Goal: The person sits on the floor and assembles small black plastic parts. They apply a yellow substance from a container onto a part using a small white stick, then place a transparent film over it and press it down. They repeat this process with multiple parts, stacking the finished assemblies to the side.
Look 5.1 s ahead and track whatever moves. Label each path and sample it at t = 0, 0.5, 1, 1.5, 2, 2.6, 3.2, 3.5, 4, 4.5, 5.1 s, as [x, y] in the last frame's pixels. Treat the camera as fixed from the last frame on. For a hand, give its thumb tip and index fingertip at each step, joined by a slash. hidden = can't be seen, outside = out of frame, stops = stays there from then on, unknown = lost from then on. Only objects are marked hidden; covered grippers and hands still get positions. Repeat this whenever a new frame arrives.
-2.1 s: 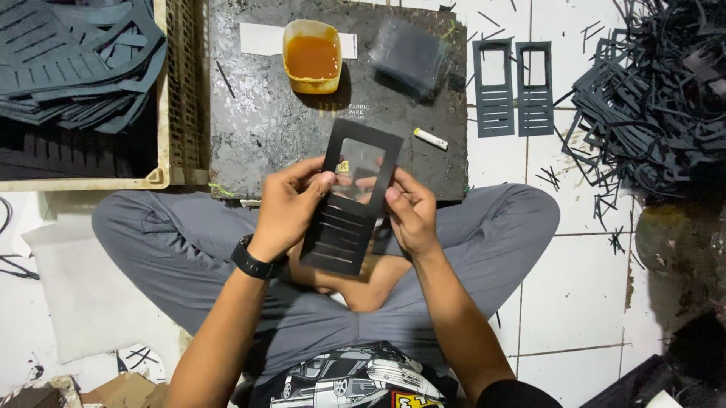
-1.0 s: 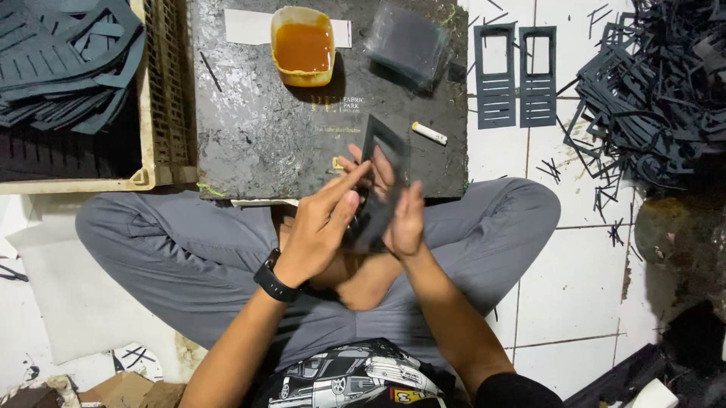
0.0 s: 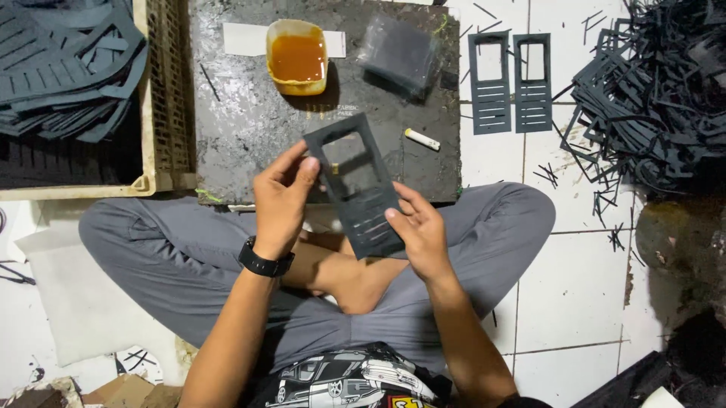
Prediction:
dark slotted panel with window: [357, 188] [471, 160] [562, 70] stops
dark slotted panel with window: hidden hidden hidden hidden hidden hidden [67, 69] [71, 79] [44, 101] outside [269, 152]
small white glue stick: [422, 139] [422, 139] [422, 139] [422, 139] [431, 125] [411, 135] [413, 136] [417, 138] [342, 165] [306, 155] [415, 145]
black smartwatch: [263, 260] [363, 222] [440, 171] [314, 249] [250, 244] [212, 231] [120, 154] [111, 208] [67, 231] outside [260, 247]
left hand: [315, 165]/[310, 145] [443, 157]/[438, 122] [535, 117]/[547, 71] [360, 181]/[363, 168] [293, 144]/[303, 139] [275, 131]/[271, 125] [127, 62]/[118, 67] [127, 80]/[117, 75] [105, 114]/[96, 101] outside [328, 185]/[321, 162]
right hand: [386, 214]/[392, 182] [495, 194]/[508, 164] [580, 109]/[601, 94] [539, 128]/[538, 132] [432, 136]/[439, 124] [417, 144]/[413, 134] [421, 146]/[423, 135] [424, 147]/[424, 135] [351, 172]/[350, 161] [320, 162]/[331, 138] [421, 158]/[440, 139]

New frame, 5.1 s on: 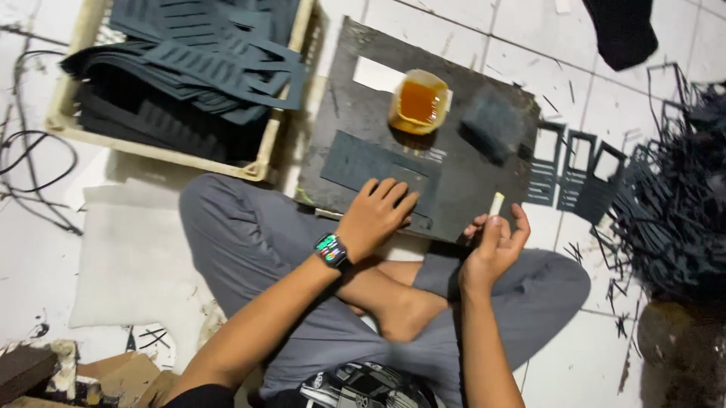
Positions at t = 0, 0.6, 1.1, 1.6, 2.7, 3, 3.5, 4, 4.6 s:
small white glue stick: [496, 206] [449, 198] stops
black smartwatch: [332, 252] [338, 247] [319, 281] [351, 315] [366, 317] [357, 289] [211, 337] hidden hidden
left hand: [409, 216]/[416, 195] [349, 144]/[352, 136] [360, 209]/[367, 198] [349, 208]/[348, 201] [320, 234]/[336, 214] [360, 301]/[367, 274] [192, 310]/[211, 316] [204, 327]/[197, 318] [393, 189]/[401, 163]
right hand: [497, 218]/[514, 208] [367, 268]/[379, 245] [374, 316]/[392, 327] [368, 319]/[356, 311] [386, 329]/[396, 304] [393, 299]/[396, 268] [442, 260]/[437, 249] [451, 244]/[454, 233] [444, 207]/[444, 199]

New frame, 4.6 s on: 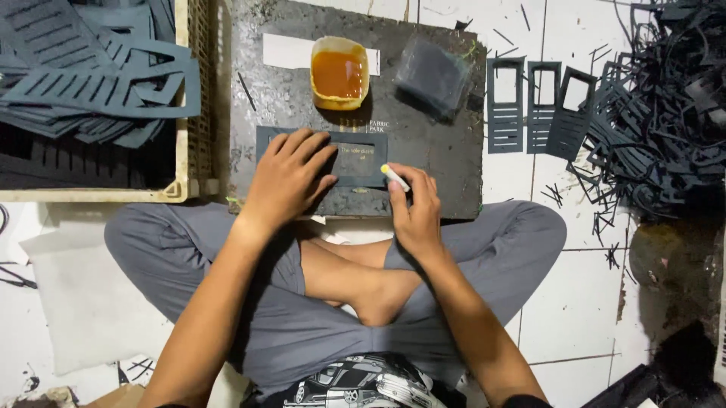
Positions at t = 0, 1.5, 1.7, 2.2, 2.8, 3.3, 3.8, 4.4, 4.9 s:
small white glue stick: [395, 178] [330, 65] [333, 66] [339, 74] [366, 91] [391, 100] [368, 97] [453, 135] [401, 142]
right hand: [392, 183]/[391, 173] [336, 68]/[337, 60] [343, 59]/[347, 58] [354, 60]/[356, 69] [375, 95]/[374, 87] [416, 94]/[407, 96] [379, 104]/[374, 95] [473, 133]/[464, 124] [411, 146]/[405, 140]

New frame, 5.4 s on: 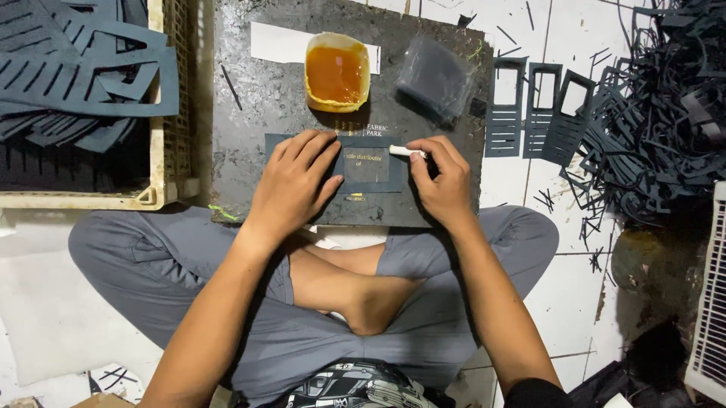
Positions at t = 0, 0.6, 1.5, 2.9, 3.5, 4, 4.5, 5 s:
small white glue stick: [406, 151] [408, 184] [409, 176] [405, 189] [347, 74] [335, 78] [370, 94] [401, 121]
right hand: [413, 153]/[409, 148] [413, 181]/[408, 180] [419, 178]/[414, 174] [412, 189]/[408, 186] [354, 77]/[358, 72] [339, 72]/[351, 69] [384, 89]/[382, 92] [425, 115]/[418, 105]

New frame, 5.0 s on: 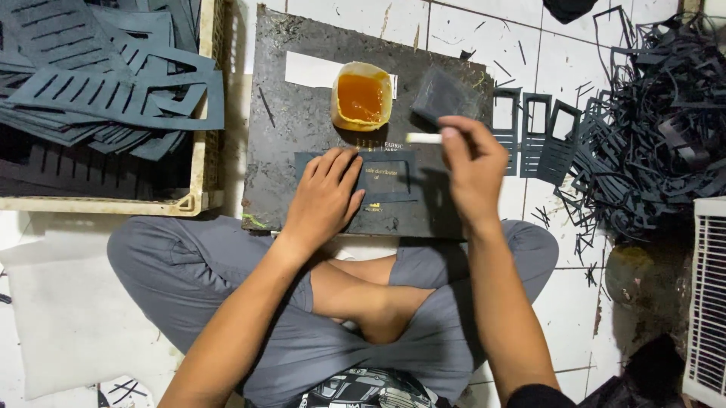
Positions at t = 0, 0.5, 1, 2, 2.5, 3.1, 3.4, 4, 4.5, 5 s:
small white glue stick: [424, 138] [446, 196] [421, 201] [380, 205] [373, 180] [374, 203] [403, 160] [371, 109] [393, 106] [413, 137]
right hand: [446, 133]/[439, 125] [459, 205]/[455, 198] [425, 208]/[427, 200] [384, 212]/[383, 204] [378, 188]/[376, 180] [381, 205]/[377, 199] [412, 166]/[410, 159] [382, 104]/[383, 101] [407, 101]/[401, 99] [432, 135]/[423, 133]

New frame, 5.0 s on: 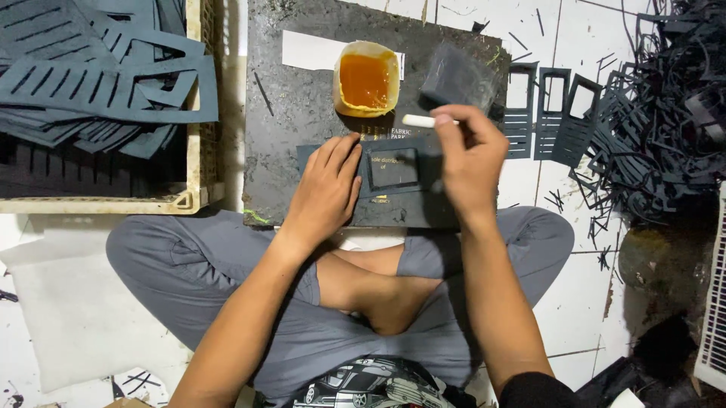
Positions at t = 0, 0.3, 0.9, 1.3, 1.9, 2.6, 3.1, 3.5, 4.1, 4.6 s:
small white glue stick: [421, 121] [493, 136] [418, 150] [379, 155] [421, 150] [466, 149] [477, 170] [481, 173] [486, 178] [486, 178]
transparent film sheet: hidden hidden hidden hidden hidden hidden [458, 79] [452, 76] [413, 187] [420, 209]
left hand: [359, 174]/[361, 145] [359, 175]/[361, 145] [358, 174]/[361, 145] [358, 174]/[359, 144] [358, 174]/[359, 145] [359, 173]/[361, 144] [352, 166]/[362, 146] [348, 164]/[360, 151] [415, 221]/[411, 192] [413, 229]/[421, 217]
right hand: [441, 120]/[432, 117] [507, 144]/[497, 137] [424, 155]/[423, 149] [389, 162]/[386, 153] [425, 155]/[425, 150] [473, 164]/[474, 155] [479, 173]/[489, 162] [454, 101]/[456, 97] [428, 218]/[426, 217] [439, 226]/[428, 227]

